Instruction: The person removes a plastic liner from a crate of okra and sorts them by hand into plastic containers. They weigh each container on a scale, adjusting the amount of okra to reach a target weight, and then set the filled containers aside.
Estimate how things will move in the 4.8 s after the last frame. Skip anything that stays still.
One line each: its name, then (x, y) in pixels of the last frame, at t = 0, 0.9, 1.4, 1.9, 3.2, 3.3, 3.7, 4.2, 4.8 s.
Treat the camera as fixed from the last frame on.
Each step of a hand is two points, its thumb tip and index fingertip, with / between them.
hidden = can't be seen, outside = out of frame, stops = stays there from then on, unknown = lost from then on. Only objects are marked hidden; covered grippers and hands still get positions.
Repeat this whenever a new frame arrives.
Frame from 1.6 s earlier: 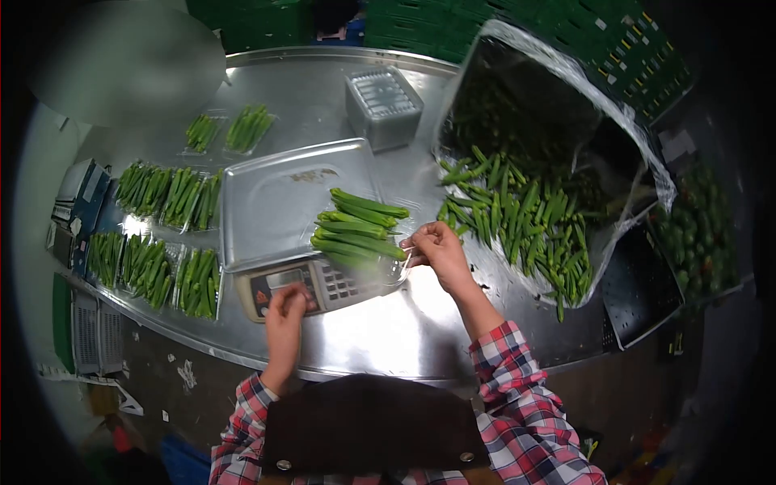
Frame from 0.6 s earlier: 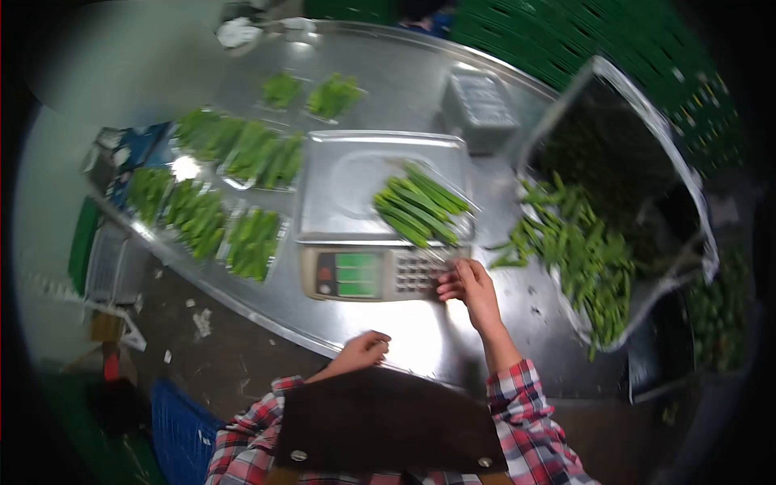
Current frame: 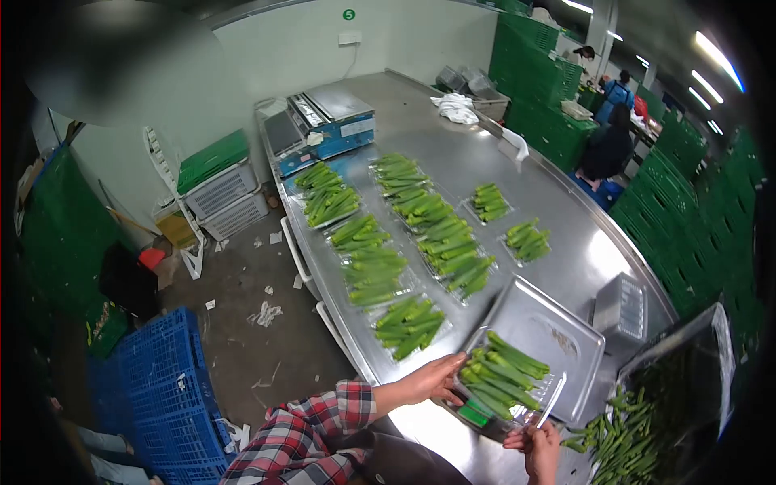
clear plastic tray of okra: (503, 378) (307, 181) (313, 185) stops
clear plastic tray of okra: hidden hidden hidden (634, 306) outside outside outside stops
clear plastic crate liner: (709, 325) (709, 325) (709, 325) (709, 325) (709, 325) (709, 325) (709, 325) (712, 403) hidden
left hand: (458, 355)/(467, 360) (283, 190)/(290, 191) (280, 202)/(276, 207) (334, 311)/(334, 305) outside outside (603, 475)/(612, 461) (702, 384)/(707, 367) (703, 378)/(704, 378)
right hand: (531, 426)/(523, 423) (436, 304)/(432, 307) (509, 329)/(504, 334) (627, 339)/(628, 330) outside outside (663, 454)/(679, 450) (689, 451)/(687, 450) unknown

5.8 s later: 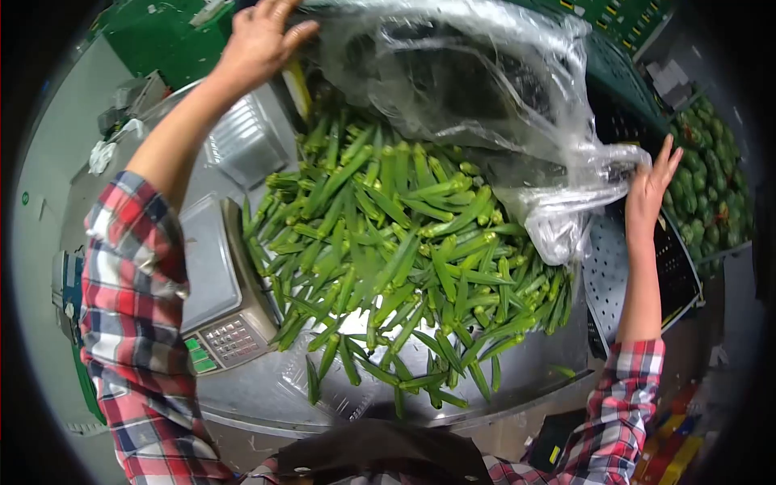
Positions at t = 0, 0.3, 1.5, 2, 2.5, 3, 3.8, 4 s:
dark green okra crate: (467, 79) (484, 78) (453, 63) stops
left hand: (307, 21)/outside (353, 4)/outside (318, 411)/(331, 402) (325, 425)/(328, 413) (324, 419)/(328, 412) (341, 434)/(349, 427) (289, 348)/(287, 327) (288, 345)/(287, 336)
right hand: (648, 161)/(667, 133) (647, 113)/(659, 91) (384, 372)/(390, 359) (348, 395)/(346, 385) (340, 403)/(336, 392) (323, 358)/(312, 351) (368, 350)/(375, 331) (343, 344)/(354, 318)

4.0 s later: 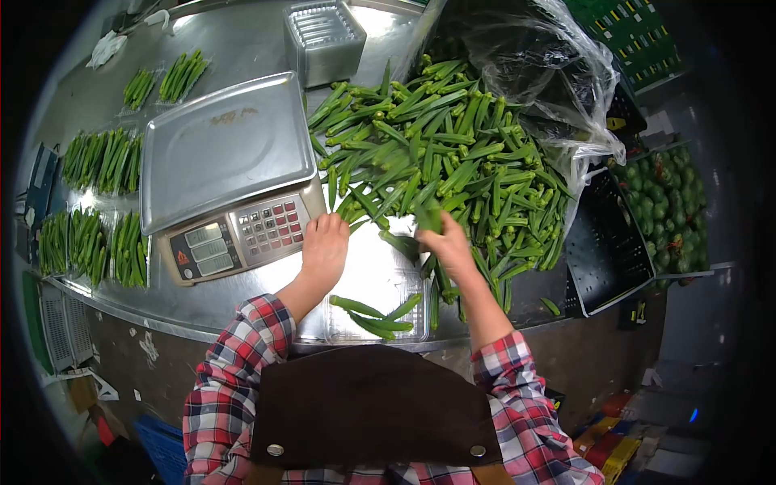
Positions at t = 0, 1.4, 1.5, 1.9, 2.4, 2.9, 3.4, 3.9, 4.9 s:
handful of okra pods: hidden (616, 302) (628, 309) (417, 296) (412, 315) (396, 308) (406, 322) (398, 307) (380, 293)
left hand: (338, 240)/(340, 230) (409, 298)/(405, 269) (407, 303)/(403, 277) (425, 324)/(418, 284) (403, 329)/(410, 307) (407, 331)/(410, 318) (418, 328)/(425, 316) (414, 316)/(420, 298) (362, 326)/(368, 302)
right hand: (420, 232)/(426, 213) (626, 291)/(619, 292) (646, 291)/(640, 293) (438, 287)/(411, 285) (408, 310)/(412, 310) (483, 316)/(487, 307) (462, 304)/(465, 292) (454, 288)/(456, 284) (431, 316)/(444, 315)

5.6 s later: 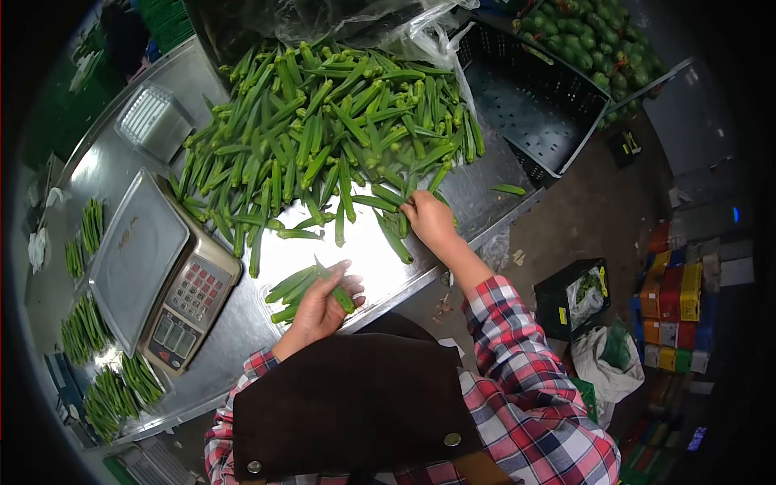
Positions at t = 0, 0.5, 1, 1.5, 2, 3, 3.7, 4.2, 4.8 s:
clear plastic tray of okra: (310, 291) (310, 291) (310, 291) (310, 291) (313, 296) (308, 299) (240, 264) (149, 250) (148, 254)
handful of okra pods: (295, 286) (295, 286) (295, 286) (295, 286) (295, 286) (298, 293) (231, 255) (146, 244) (147, 246)
left hand: (336, 272)/(347, 266) (311, 270)/(310, 252) (290, 301)/(275, 281) (291, 332)/(278, 315) (290, 334)/(286, 317) (301, 340)/(290, 318) (201, 320)/(183, 299) (121, 294)/(111, 281) (146, 279)/(131, 247)
right hand: (403, 209)/(413, 203) (439, 229)/(450, 223) (380, 257)/(382, 242) (392, 253)/(405, 241) (461, 207)/(472, 196) (332, 295)/(334, 283) (283, 247)/(282, 248) (177, 230)/(180, 217) (272, 137)/(285, 122)

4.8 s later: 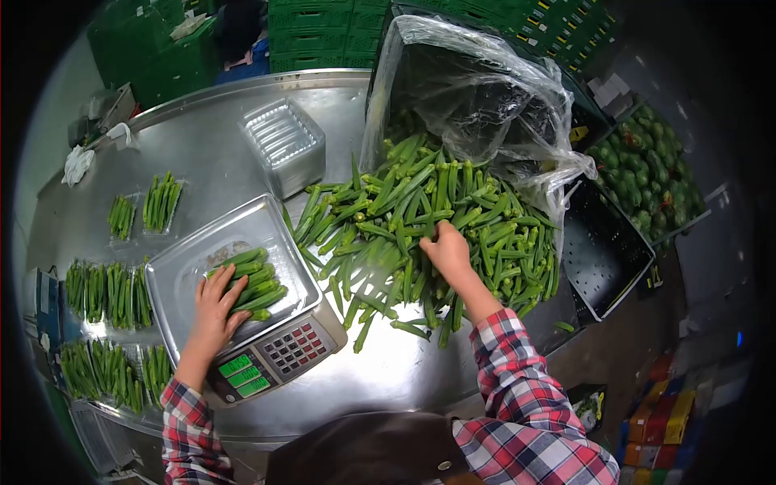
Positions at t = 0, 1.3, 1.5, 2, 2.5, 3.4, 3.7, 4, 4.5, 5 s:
clear plastic tray of okra: (247, 286) (247, 286) (247, 286) (247, 286) (234, 283) (95, 367) (102, 370) stops
clear plastic tray: hidden hidden hidden hidden hidden hidden hidden (289, 117) (283, 129) (325, 201)
handful of okra pods: (247, 276) (247, 276) (247, 276) (247, 276) (232, 272) (94, 366) hidden hidden hidden hidden
left hand: (248, 317)/(244, 279) (332, 412)/(330, 403) (337, 412)/(338, 404) (208, 358)/(197, 344) (184, 319)/(169, 292) (97, 397)/(99, 392) (101, 402)/(107, 398) (98, 425)/(99, 420) (89, 426)/(89, 416) (137, 394)/(123, 374)
right hand: (424, 240)/(437, 231) (350, 260)/(343, 252) (391, 275)/(385, 269) (303, 275)/(305, 266) (283, 270)/(285, 266) (132, 301)/(132, 299) (202, 203)/(210, 205) (293, 158)/(290, 151) (288, 163)/(286, 160) (350, 265)/(335, 258)

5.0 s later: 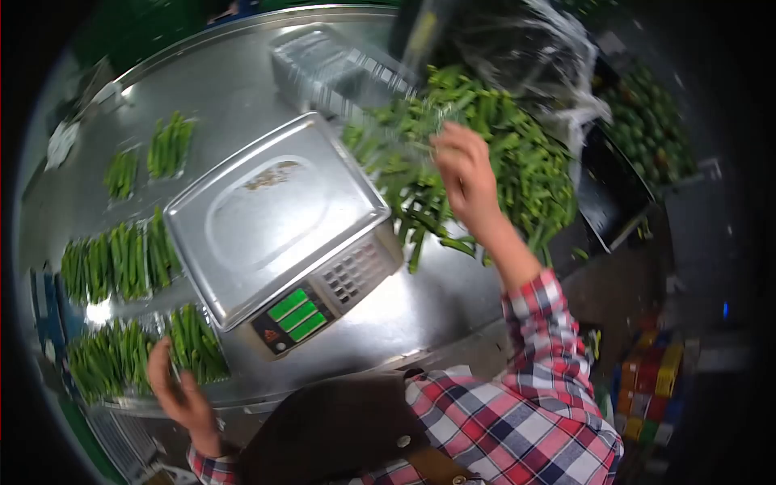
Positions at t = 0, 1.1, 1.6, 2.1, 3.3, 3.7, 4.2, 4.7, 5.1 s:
clear plastic tray: (388, 115) (407, 310) stops
handful of okra pods: hidden (507, 284) (480, 295) (515, 283) (523, 277) (538, 273) (535, 270) (466, 310) (457, 317)
single okra pod: hidden hidden hidden hidden hidden hidden hidden (552, 243) (486, 297)
left hand: (181, 370)/(159, 348) (478, 310)/(478, 302) (480, 289)/(482, 288) (516, 276)/(515, 274) (518, 267)/(518, 268) (533, 264)/(531, 263) (534, 273)/(529, 262) (457, 322)/(463, 292) (495, 285)/(496, 283)
right hand: (442, 168)/(436, 157) (504, 298)/(507, 296) (517, 266)/(520, 263) (529, 268)/(530, 263) (533, 247)/(536, 252) (550, 222)/(550, 213) (556, 242)/(555, 241) (549, 244)/(551, 245) (531, 239)/(534, 237)

